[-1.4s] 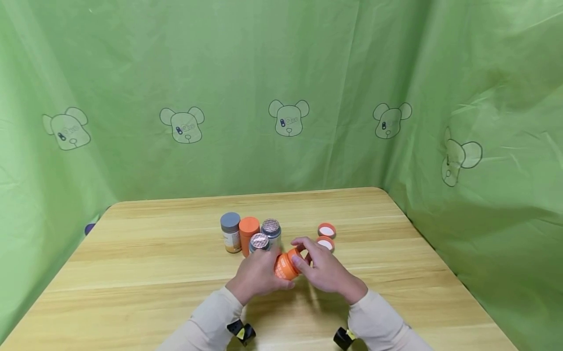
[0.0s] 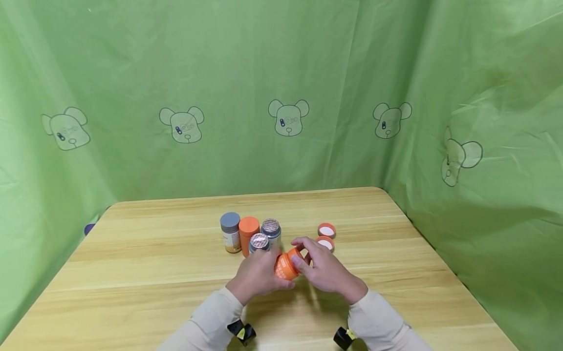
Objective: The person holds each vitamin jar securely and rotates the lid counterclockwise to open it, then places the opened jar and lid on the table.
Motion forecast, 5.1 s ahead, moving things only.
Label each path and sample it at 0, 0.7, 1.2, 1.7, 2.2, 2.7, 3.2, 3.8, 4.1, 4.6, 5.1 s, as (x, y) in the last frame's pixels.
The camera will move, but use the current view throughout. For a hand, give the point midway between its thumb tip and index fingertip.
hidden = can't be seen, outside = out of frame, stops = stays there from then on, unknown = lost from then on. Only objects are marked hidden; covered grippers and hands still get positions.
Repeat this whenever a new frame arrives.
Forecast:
orange vitamin jar: (282, 267) (282, 267) (283, 267) (283, 267) (283, 268) (282, 267) (282, 267) (282, 267) (283, 267) (287, 266) (295, 260)
orange jar lid: (296, 258) (296, 258) (296, 259) (296, 258) (297, 259) (297, 258) (299, 258) (319, 251) (330, 251) (341, 244) (342, 242)
right hand: (305, 250) (304, 250) (305, 252) (303, 250) (302, 251) (301, 254) (304, 254) (325, 249) (343, 254) (355, 249) (357, 248)

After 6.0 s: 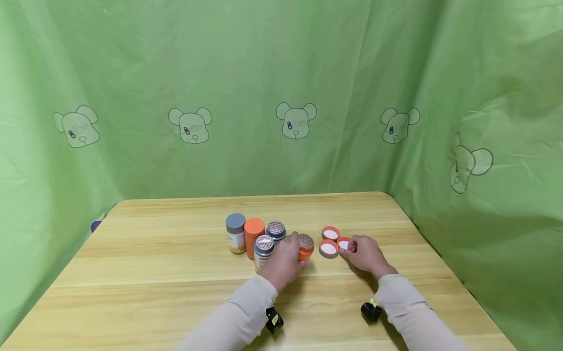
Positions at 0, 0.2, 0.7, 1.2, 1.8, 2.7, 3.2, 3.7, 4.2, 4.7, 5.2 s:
gray vitamin jar with white label: (237, 240) (237, 240) (237, 240) (237, 240) (237, 239) (235, 238) (261, 254) (286, 268) (293, 271) stops
gray jar lid with orange inner rim: (236, 221) (236, 221) (236, 221) (236, 221) (235, 222) (234, 221) (270, 241) (299, 261) (307, 263) stops
left hand: (316, 248) (313, 239) (317, 238) (260, 212) (249, 232) (251, 233) (280, 253) (303, 270) (310, 273) (313, 276) (310, 278)
right hand: (358, 249) (357, 249) (357, 247) (354, 241) (332, 248) (330, 247) (322, 249) (318, 246) (312, 257) stops

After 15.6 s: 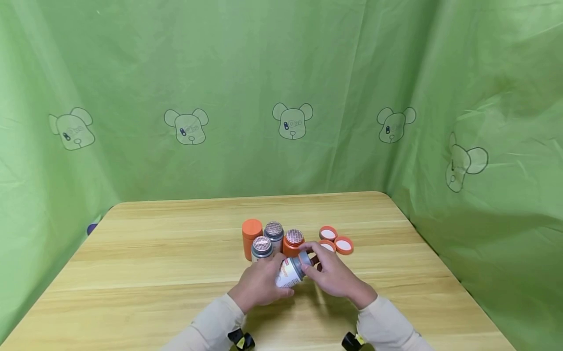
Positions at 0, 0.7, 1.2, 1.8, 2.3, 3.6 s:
gray vitamin jar with white label: (288, 273) (290, 272) (291, 270) (291, 267) (290, 266) (282, 256)
gray jar lid with orange inner rim: (305, 261) (319, 258) (335, 260) (340, 264) (340, 260) (339, 256)
left hand: (304, 275) (303, 269) (305, 273) (306, 266) (305, 259) (270, 228)
right hand: (313, 255) (323, 254) (347, 262) (355, 270) (354, 268) (350, 258)

